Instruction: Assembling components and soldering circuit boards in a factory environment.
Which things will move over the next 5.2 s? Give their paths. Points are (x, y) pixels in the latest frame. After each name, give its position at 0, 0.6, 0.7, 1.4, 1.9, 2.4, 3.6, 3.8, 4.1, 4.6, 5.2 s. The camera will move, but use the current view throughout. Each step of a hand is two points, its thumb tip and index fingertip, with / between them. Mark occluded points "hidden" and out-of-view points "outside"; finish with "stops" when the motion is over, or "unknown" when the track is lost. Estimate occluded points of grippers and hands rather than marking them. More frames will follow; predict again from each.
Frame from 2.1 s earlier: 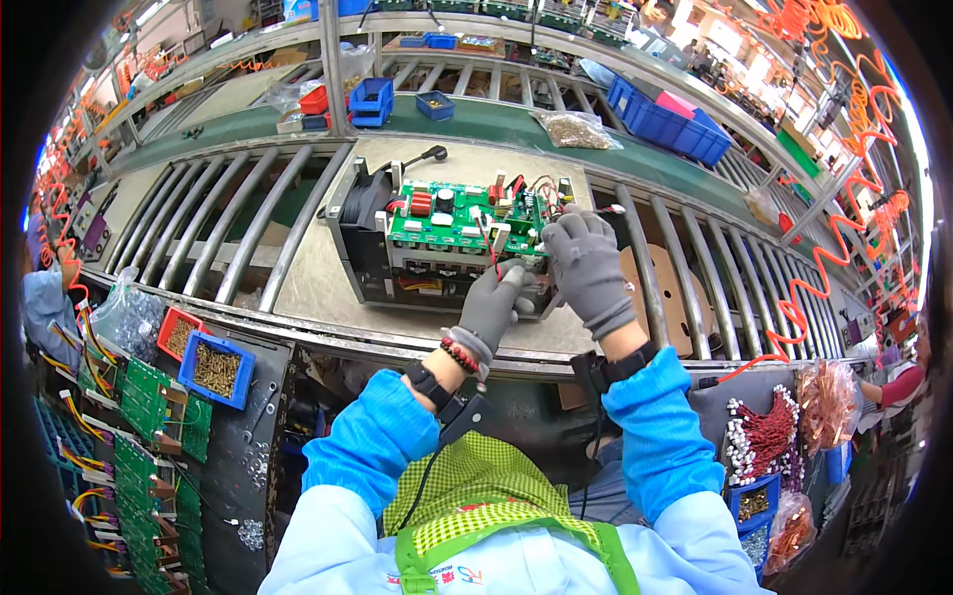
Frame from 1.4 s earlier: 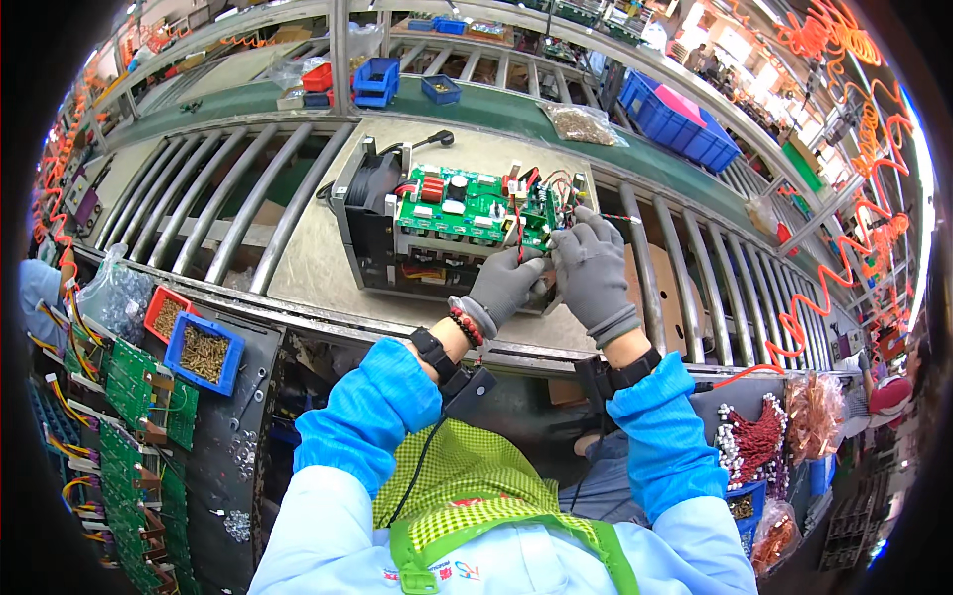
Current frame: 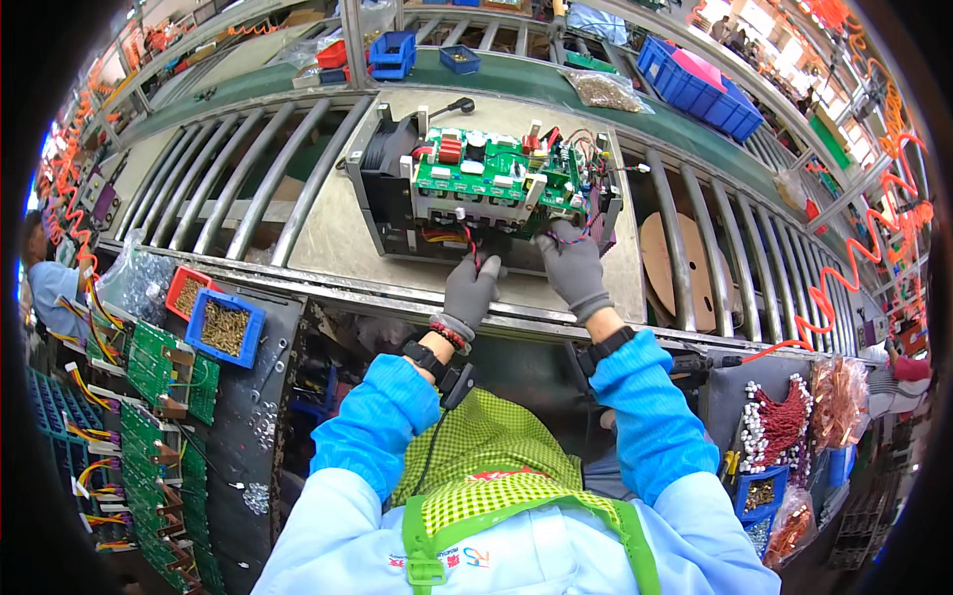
red and black twisted wire with white plugs: (475, 259) (469, 264) (470, 264) (470, 264) (538, 290) (560, 291) (569, 224) (571, 224) (570, 224) (569, 233) (568, 261)
left hand: (495, 259)/(497, 256) (488, 267)/(493, 281) (488, 268)/(492, 281) (488, 273)/(496, 278) (529, 281)/(530, 297) (551, 249)/(560, 273) (565, 221)/(573, 222) (564, 221)/(574, 223) (565, 220)/(575, 224) (558, 222)/(570, 226) (555, 295)/(553, 286)
right hand: (538, 241)/(540, 241) (534, 215)/(532, 202) (545, 203)/(544, 187) (546, 246)/(553, 233) (557, 295)/(550, 278) (574, 268)/(572, 256) (582, 203)/(573, 190) (583, 201)/(572, 187) (581, 203)/(572, 188) (582, 215)/(573, 195) (630, 313)/(629, 304)

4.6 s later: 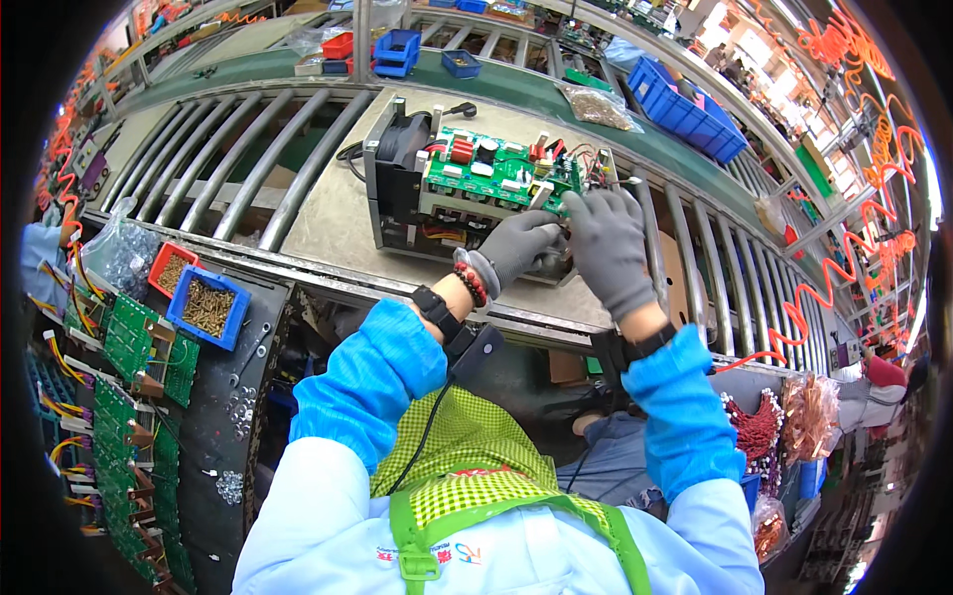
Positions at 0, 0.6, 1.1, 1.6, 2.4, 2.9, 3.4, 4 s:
open welder chassis with green circuit board: (485, 190) (485, 190) (489, 189) (532, 188) (536, 197) (509, 211) (547, 223) (562, 223)
red and black twisted wire with white plugs: (563, 238) (558, 265) (454, 250) (454, 250) (454, 250) (454, 250) (454, 250) (488, 155)
left hand: (554, 226)/(564, 232) (544, 297)/(542, 288) (430, 271)/(432, 283) (463, 213)/(455, 210) (437, 278)/(441, 269) (363, 176)/(379, 181) (433, 183)/(442, 171) (466, 182)/(469, 182)
right hand: (577, 221)/(571, 202) (613, 319)/(612, 311) (578, 215)/(573, 203) (591, 299)/(571, 278) (569, 178)/(571, 167) (628, 248)/(631, 238) (650, 262)/(647, 269) (574, 333)/(571, 324)

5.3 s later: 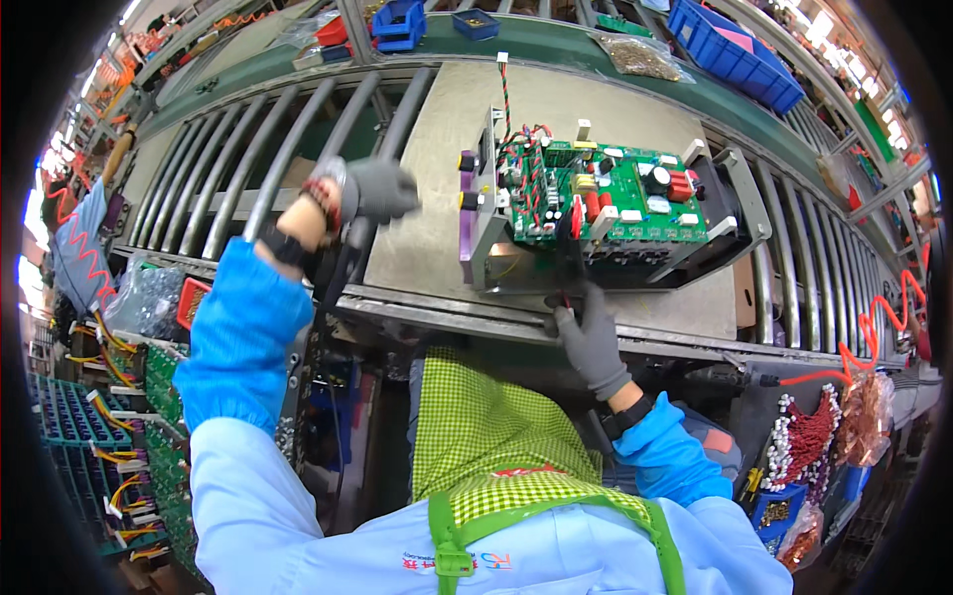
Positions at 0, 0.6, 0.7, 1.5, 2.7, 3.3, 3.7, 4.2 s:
open welder chassis with green circuit board: (610, 211) (610, 211) (610, 211) (587, 201) (572, 200) (583, 204) (589, 195) (589, 195)
red and black twisted wire with white plugs: (566, 300) (555, 287) (553, 282) hidden hidden hidden hidden hidden
grey pneumatic screwdriver with orange coiled hose: (718, 378) (718, 378) (718, 378) (718, 378) (718, 378) (718, 378) (718, 378) (698, 387)
left hand: (425, 217)/(420, 207) (563, 307)/(572, 307) (562, 305)/(566, 305) (543, 256)/(534, 251) (537, 248)/(516, 244) (521, 285)/(518, 253) (438, 291)/(437, 267) (243, 328)/(245, 327)
right hand: (558, 316)/(565, 296) (574, 305)/(576, 288) (573, 306)/(575, 288) (679, 262)/(692, 245) (666, 264)/(683, 245) (668, 268)/(689, 240) (697, 322)/(711, 291) (715, 381)/(736, 350)

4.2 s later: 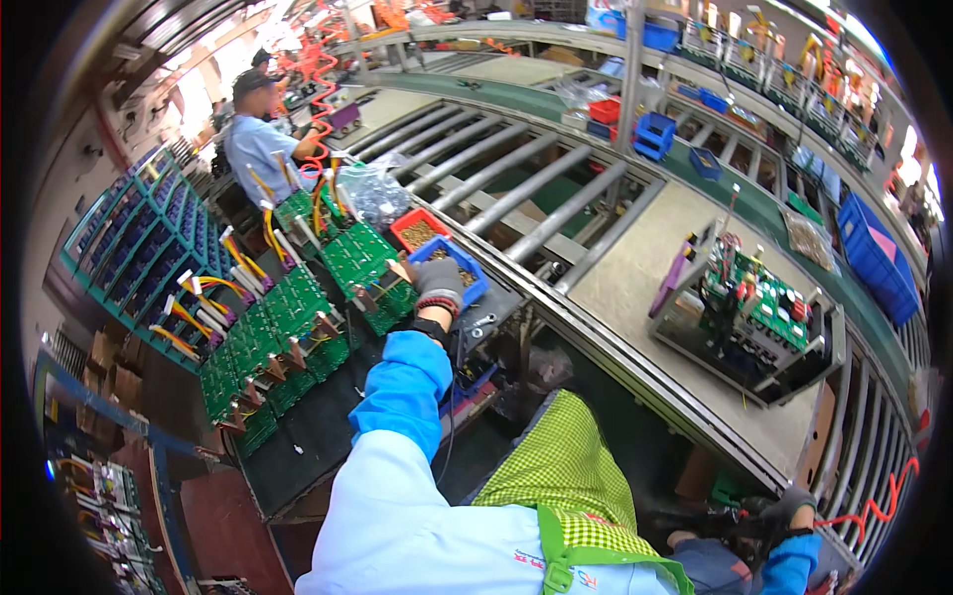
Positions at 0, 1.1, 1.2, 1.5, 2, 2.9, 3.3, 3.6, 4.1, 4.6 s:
grey pneumatic screwdriver with orange coiled hose: (749, 515) (730, 478) (727, 477) (720, 498) (716, 508) (724, 508) (723, 500) (724, 495) (729, 487) (730, 470)
small brass screw: hidden hidden hidden hidden (740, 406) (764, 412) (762, 406) (756, 406) (756, 401) hidden
thin yellow-green ground wire: (751, 410) (751, 410) (751, 410) (751, 410) (751, 410) (746, 389) (748, 384) (748, 381) (748, 382) hidden
left hand: (448, 274)/(447, 275) (616, 313)/(626, 314) (638, 321)/(648, 323) (723, 390)/(729, 389) (741, 381)/(738, 400) (751, 394)/(748, 404) (754, 394)/(751, 402) (753, 393)/(751, 398) (750, 400)/(747, 404) (751, 388)/(745, 383)
right hand: (761, 520)/(786, 504) (715, 520)/(712, 500) (712, 520)/(709, 500) (693, 538)/(693, 519) (681, 542)/(686, 530) (692, 538)/(689, 527) (692, 525)/(689, 518) (695, 520)/(690, 514) (701, 507)/(694, 505) (701, 487)/(698, 488)

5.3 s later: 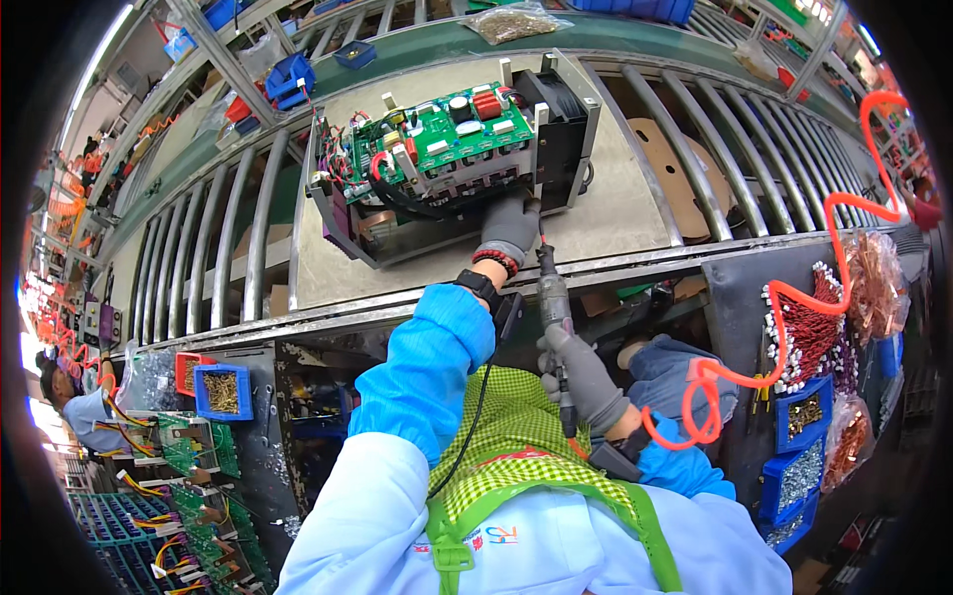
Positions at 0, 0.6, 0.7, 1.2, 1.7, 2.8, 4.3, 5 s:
grey pneumatic screwdriver with orange coiled hose: (555, 312) (555, 309) (555, 311) (576, 313) (559, 312) (559, 361) (515, 358) (540, 393)
left hand: (540, 203)/(531, 203) (537, 201)/(527, 199) (537, 203)/(526, 200) (521, 201)/(512, 199) (526, 200)/(514, 195) (211, 297)/(209, 295) (353, 244)/(373, 242) (447, 277)/(462, 286)
right hand: (557, 332)/(550, 348) (555, 330)/(546, 345) (555, 329)/(545, 345) (580, 320)/(555, 343) (553, 324)/(545, 343) (574, 403)/(565, 389) (531, 427)/(529, 400) (550, 448)/(545, 423)

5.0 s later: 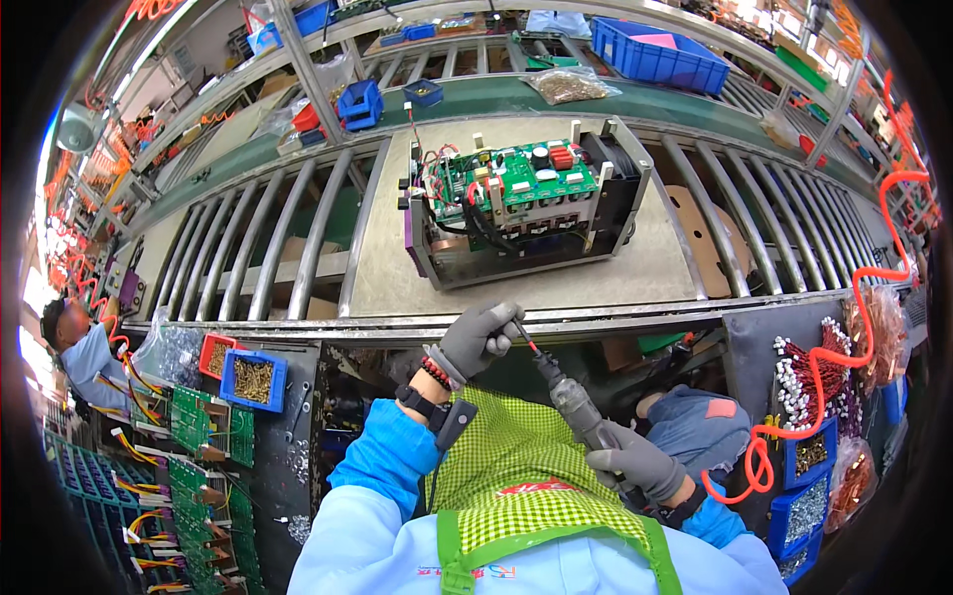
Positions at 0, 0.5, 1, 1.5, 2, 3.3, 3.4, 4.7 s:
open welder chassis with green circuit board: (521, 205) (521, 205) (521, 205) (521, 205) (521, 205) (521, 205) (521, 205) (541, 197)
grey pneumatic screwdriver with orange coiled hose: (581, 414) (583, 392) (556, 395) (550, 394) (530, 369) (491, 365) (489, 365) (649, 406)
small brass screw: (514, 318) (523, 285) (489, 298) (480, 294) (473, 281) hidden hidden hidden
left hand: (509, 303)/(519, 314) (475, 261)/(467, 255) (475, 282)/(484, 289) (478, 279)/(482, 287) (467, 280)/(461, 277) (465, 265)/(459, 269) (465, 264)/(459, 267) (459, 266)/(443, 239)
right hand: (587, 462)/(580, 444) (591, 438)/(580, 423) (566, 440)/(561, 428) (559, 438)/(552, 426) (530, 402)/(533, 397) (482, 389)/(488, 393) (481, 388)/(487, 392) (673, 429)/(673, 405)

